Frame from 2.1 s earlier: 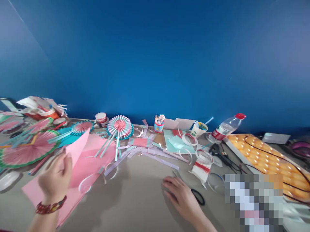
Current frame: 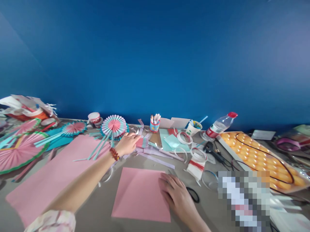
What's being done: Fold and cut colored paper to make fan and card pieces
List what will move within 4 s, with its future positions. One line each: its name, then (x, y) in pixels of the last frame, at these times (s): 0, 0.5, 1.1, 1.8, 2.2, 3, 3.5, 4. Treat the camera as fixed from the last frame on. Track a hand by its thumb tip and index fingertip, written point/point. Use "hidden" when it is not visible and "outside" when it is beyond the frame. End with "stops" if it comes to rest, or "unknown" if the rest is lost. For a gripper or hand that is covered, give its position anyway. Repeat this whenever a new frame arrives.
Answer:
striped pleated paper: (140, 142) (140, 137) (141, 134) (136, 136) stops
white double-sided tape roll: (199, 155) (199, 155) (199, 155) (199, 155) (199, 156) (179, 157) (158, 163) (167, 170)
left hand: (136, 143)/(143, 136) (135, 137)/(140, 136) (140, 142)/(141, 143) (142, 164)/(146, 160) (141, 202)/(151, 188) (148, 175)/(152, 173) (152, 172)/(153, 175) (128, 161)/(126, 166)
right hand: (166, 191)/(159, 181) (166, 190)/(159, 180) (165, 190)/(159, 180) (186, 179)/(180, 171) (202, 158)/(197, 153) (179, 170)/(176, 166) (159, 176)/(156, 176) (169, 173)/(169, 178)

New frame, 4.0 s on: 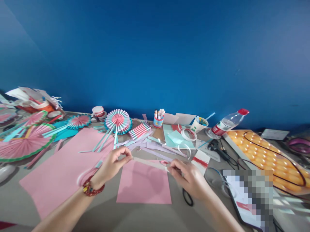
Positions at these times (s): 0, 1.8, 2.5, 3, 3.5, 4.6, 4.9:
white double-sided tape roll: (171, 166) (178, 164) (180, 165) (178, 166) hidden (178, 167) (179, 167)
left hand: (132, 155)/(129, 159) (123, 159)/(124, 162) stops
right hand: (172, 168)/(173, 173) (167, 160)/(169, 164) (172, 162)/(171, 166) (170, 160)/(170, 163) unknown

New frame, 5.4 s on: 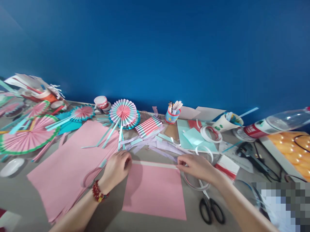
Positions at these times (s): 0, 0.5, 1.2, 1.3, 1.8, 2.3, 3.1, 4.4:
left hand: (128, 160)/(130, 162) (129, 160)/(130, 162) (129, 160)/(130, 162) (129, 160)/(130, 162) (129, 160)/(130, 162) (129, 160)/(131, 162) (155, 191)/(161, 170) (174, 200)/(179, 177)

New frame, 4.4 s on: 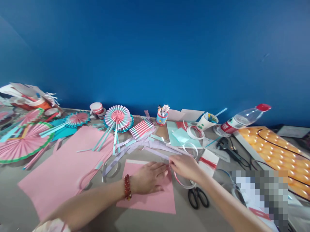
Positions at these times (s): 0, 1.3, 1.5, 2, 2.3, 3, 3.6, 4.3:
white double-sided tape roll: (186, 175) (188, 183) (185, 182) (166, 190) (165, 194) (176, 199) (189, 204) (187, 201)
left hand: (167, 192)/(171, 172) (170, 201)/(175, 179) (168, 195)/(171, 181) (164, 183)/(159, 182) (161, 190)/(155, 190) (151, 186)/(145, 186) (124, 179)/(122, 183) (117, 194)/(116, 197)
right hand: (173, 163)/(172, 166) (186, 168)/(183, 168) (186, 176)/(178, 174) (174, 189)/(159, 182) (174, 200)/(156, 186) (170, 199)/(166, 192) (186, 208)/(180, 200) (181, 208)/(178, 210)

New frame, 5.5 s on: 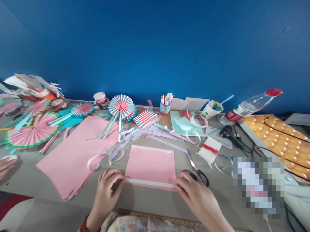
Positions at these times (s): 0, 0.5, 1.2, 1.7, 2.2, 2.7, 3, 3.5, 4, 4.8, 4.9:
small pink paper square: (151, 166) (151, 166) (151, 166) (151, 166) (151, 166) (151, 166) (151, 166) (151, 166) (149, 169) (147, 154) (148, 154)
white double-sided tape roll: (189, 181) (188, 181) (188, 181) (188, 181) (188, 181) (188, 181) (188, 181) (188, 180) (190, 180) (185, 163) (185, 164)
left hand: (123, 178)/(124, 180) (123, 179)/(123, 182) (123, 179)/(123, 182) (123, 179)/(123, 182) (123, 179)/(123, 182) (123, 179)/(123, 182) (123, 179)/(123, 182) (122, 179)/(121, 180) (137, 198)/(145, 181) (160, 207)/(171, 175) (160, 206)/(171, 175)
right hand: (180, 183)/(177, 186) (179, 184)/(177, 187) (179, 183)/(177, 187) (179, 184)/(178, 187) (178, 186)/(177, 188) (179, 186)/(176, 187) (178, 186)/(176, 188) (178, 186)/(176, 186) (179, 187)/(177, 184) (173, 168)/(172, 164) (173, 170)/(172, 165)

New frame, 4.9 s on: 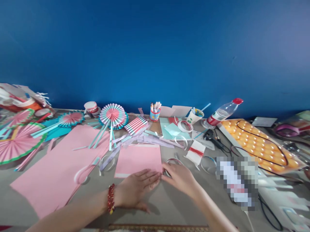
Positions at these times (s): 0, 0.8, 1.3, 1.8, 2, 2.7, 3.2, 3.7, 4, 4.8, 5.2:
white double-sided tape roll: (175, 168) (176, 172) (176, 173) (176, 173) (183, 172) (168, 165) (186, 147) (200, 150) stops
bunch of lavender paper strips: (143, 139) (143, 139) (143, 139) (143, 139) (143, 139) (143, 139) (143, 139) (143, 139) (139, 139) (138, 139) (137, 142)
left hand: (152, 214)/(162, 180) (157, 213)/(162, 182) (159, 218)/(163, 183) (160, 216)/(164, 182) (159, 216)/(164, 182) (165, 179)/(163, 171) (151, 175)/(154, 168) (145, 199)/(148, 180) (140, 173)/(142, 169) (114, 140)/(118, 139) (129, 146)/(134, 138)
right hand: (165, 175)/(164, 170) (169, 176)/(164, 175) (168, 179)/(166, 180) (170, 179)/(168, 184) (177, 178)/(173, 178) (170, 174)/(170, 159) (185, 159)/(179, 150) (172, 148)/(168, 146) (146, 135)/(143, 134) (145, 136)/(146, 133) (149, 145)/(150, 141)

